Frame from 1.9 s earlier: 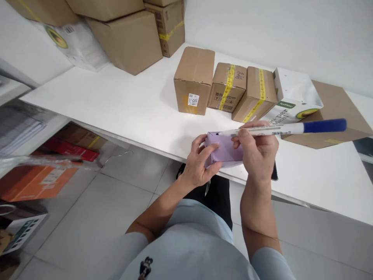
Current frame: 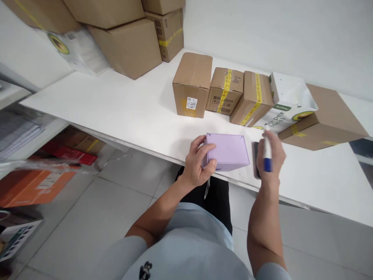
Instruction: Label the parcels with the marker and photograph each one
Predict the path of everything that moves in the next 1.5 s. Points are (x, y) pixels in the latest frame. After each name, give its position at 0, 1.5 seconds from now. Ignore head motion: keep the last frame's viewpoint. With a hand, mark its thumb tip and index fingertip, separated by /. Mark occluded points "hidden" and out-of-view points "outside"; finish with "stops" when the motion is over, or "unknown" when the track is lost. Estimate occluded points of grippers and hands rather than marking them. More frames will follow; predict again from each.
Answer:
white marker with blue cap: (267, 149) (238, 171)
black smartphone: (256, 161) (286, 164)
right hand: (264, 142)/(262, 131) (283, 167)/(281, 160)

